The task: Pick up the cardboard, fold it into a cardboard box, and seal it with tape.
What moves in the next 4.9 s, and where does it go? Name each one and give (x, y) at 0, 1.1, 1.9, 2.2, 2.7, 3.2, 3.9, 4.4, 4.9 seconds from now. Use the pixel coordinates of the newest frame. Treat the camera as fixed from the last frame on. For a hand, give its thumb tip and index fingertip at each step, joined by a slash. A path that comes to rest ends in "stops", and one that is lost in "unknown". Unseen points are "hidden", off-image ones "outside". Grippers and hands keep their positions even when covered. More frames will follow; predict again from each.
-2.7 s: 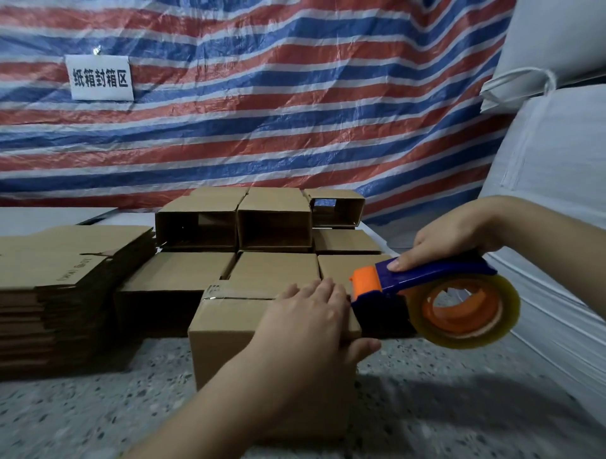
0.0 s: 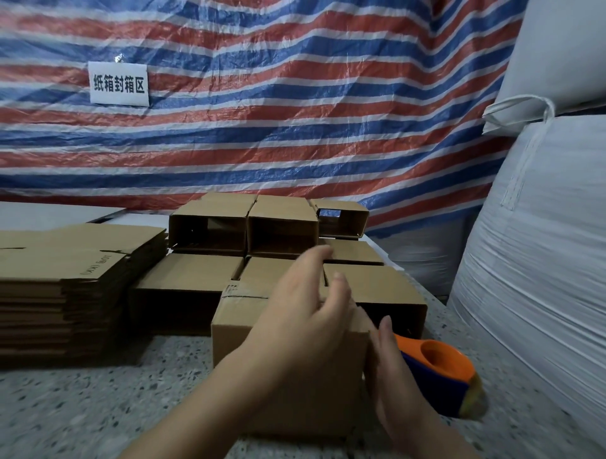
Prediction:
brown cardboard box: (289, 360) (277, 381) (374, 210) (360, 225) (354, 230) stops
brown cardboard box: (76, 250) (76, 250) (76, 250) (76, 250) (76, 250) (76, 250) (76, 250) (34, 246) (142, 211)
left hand: (349, 270)/(340, 236) (205, 320)/(211, 341) (340, 204)/(341, 177) (331, 219)/(333, 205) (347, 227)/(332, 213) (262, 189)/(251, 194) (135, 278)/(108, 252) (87, 249)/(91, 230) (24, 65)/(64, 107)
right hand: (319, 267)/(303, 260) (345, 323)/(336, 349) (403, 192)/(401, 197) (386, 211)/(384, 214) (392, 206)/(387, 215) (343, 194)/(338, 215) (281, 253)/(290, 283) (263, 260)/(273, 290) (299, 143)/(292, 162)

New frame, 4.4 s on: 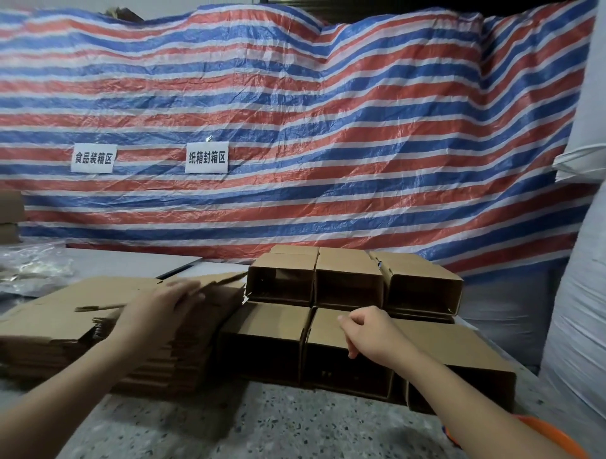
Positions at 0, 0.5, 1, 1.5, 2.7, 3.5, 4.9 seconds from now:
brown cardboard box: (166, 293) (258, 271) (352, 337) (362, 397) (363, 413) (378, 421) (381, 421)
left hand: (200, 296)/(201, 281) (204, 177)/(217, 199) (283, 246)/(284, 265) (304, 308)/(301, 318) (313, 311)/(335, 330) (302, 324)/(342, 353) (316, 333)/(335, 352)
right hand: (338, 313)/(349, 343) (374, 211)/(363, 224) (427, 256)/(416, 277) (437, 319)/(425, 344) (437, 321)/(404, 349) (448, 327)/(412, 336) (456, 345)/(415, 353)

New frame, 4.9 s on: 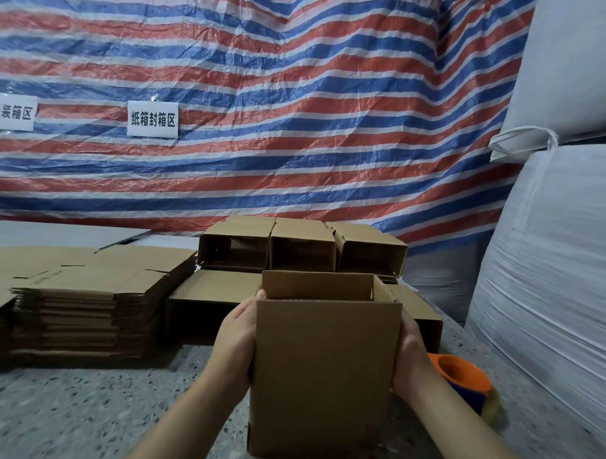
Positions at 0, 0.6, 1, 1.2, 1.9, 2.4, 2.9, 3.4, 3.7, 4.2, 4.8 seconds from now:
orange and blue tape dispenser: (459, 383) (459, 383) (459, 383) (459, 383) (459, 383) (459, 383) (459, 383) (433, 381) (426, 360) (376, 249) (347, 270)
brown cardboard box: (324, 364) (324, 365) (322, 367) (321, 368) (321, 368) (321, 375) (321, 382) (320, 383) (320, 378) stops
left hand: (266, 290)/(284, 307) (254, 280)/(281, 300) (283, 294)/(289, 289) (285, 303)/(278, 319) (282, 309)/(261, 261) (274, 301)/(285, 306) (350, 320)/(344, 300) (348, 318)/(346, 298) (336, 317)/(344, 300) (327, 298)/(328, 275) (279, 236)/(301, 271)
right hand: (393, 295)/(357, 305) (370, 305)/(358, 320) (370, 305)/(357, 322) (372, 299)/(353, 314) (364, 309)/(363, 271) (365, 310)/(367, 317) (364, 307)/(360, 312) (406, 370)/(434, 369) (407, 359)/(427, 367) (365, 200)/(365, 235) (326, 238)/(337, 253)

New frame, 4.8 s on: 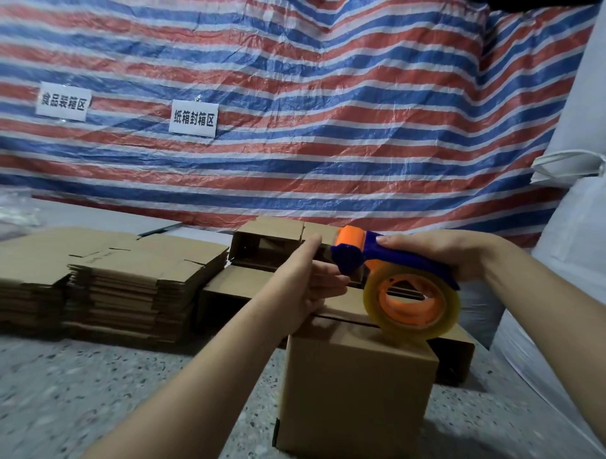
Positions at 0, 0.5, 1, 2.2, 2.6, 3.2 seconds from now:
orange and blue tape dispenser: (400, 280) (399, 279) (410, 285) (384, 293) stops
left hand: (321, 240)/(341, 276) (334, 255)/(340, 265) (290, 262)/(302, 273) (285, 310)/(283, 340) (286, 312)/(288, 345) (312, 333)/(304, 313)
right hand: (374, 247)/(376, 263) (374, 244)/(376, 266) (374, 253)/(386, 270) (337, 272)/(362, 278) stops

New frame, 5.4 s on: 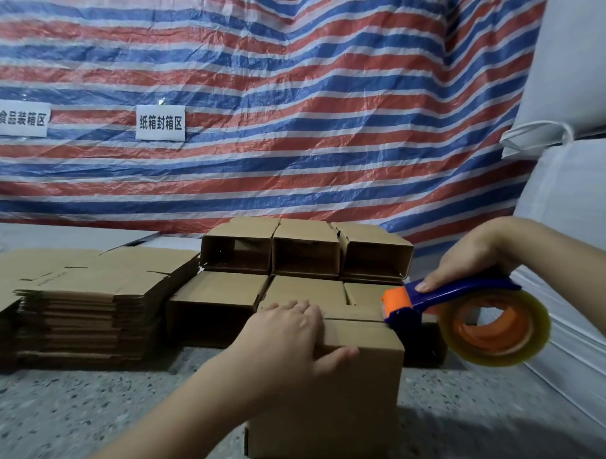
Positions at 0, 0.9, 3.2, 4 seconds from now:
orange and blue tape dispenser: (473, 318) (492, 326) (474, 405) (474, 405)
brown cardboard box: (327, 383) (322, 384) (326, 404) (281, 297)
left hand: (357, 354)/(322, 311) (411, 367)/(387, 306) (396, 310)/(381, 281) (253, 260)/(253, 231)
right hand: (418, 299)/(449, 305) (435, 321)/(469, 317) (302, 292)/(266, 302) (360, 242)/(355, 246)

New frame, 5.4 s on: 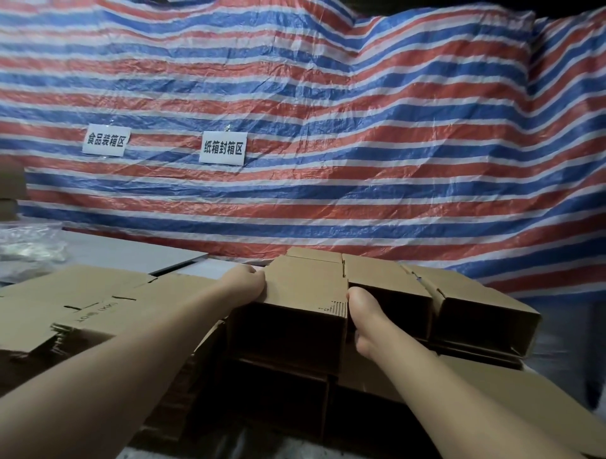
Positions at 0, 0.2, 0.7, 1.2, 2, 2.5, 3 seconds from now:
brown cardboard box: (292, 317) (288, 317) (282, 328) (275, 334) hidden hidden hidden
brown cardboard box: (142, 305) (142, 305) (142, 305) (136, 318) (347, 186) (500, 360) outside
left hand: (257, 272)/(261, 286) (253, 255)/(251, 264) (231, 321)/(216, 310) (196, 356)/(202, 333) (343, 128)/(355, 141) (383, 138)/(369, 177) (364, 348)/(352, 363)
right hand: (343, 295)/(324, 297) (341, 290)/(322, 296) (348, 277)/(345, 284) (342, 270)/(342, 277) (501, 123)/(452, 143) outside (601, 384)/(573, 398)

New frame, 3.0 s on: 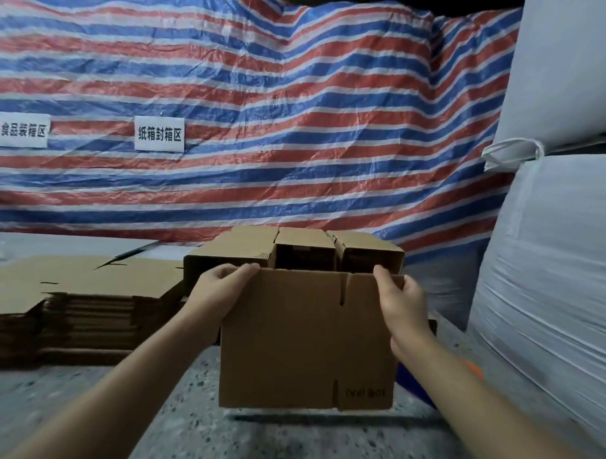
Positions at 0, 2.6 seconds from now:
brown cardboard box: (308, 339) (322, 360)
left hand: (260, 261)/(258, 274) (281, 309)/(289, 308)
right hand: (377, 264)/(374, 277) (382, 299)/(355, 315)

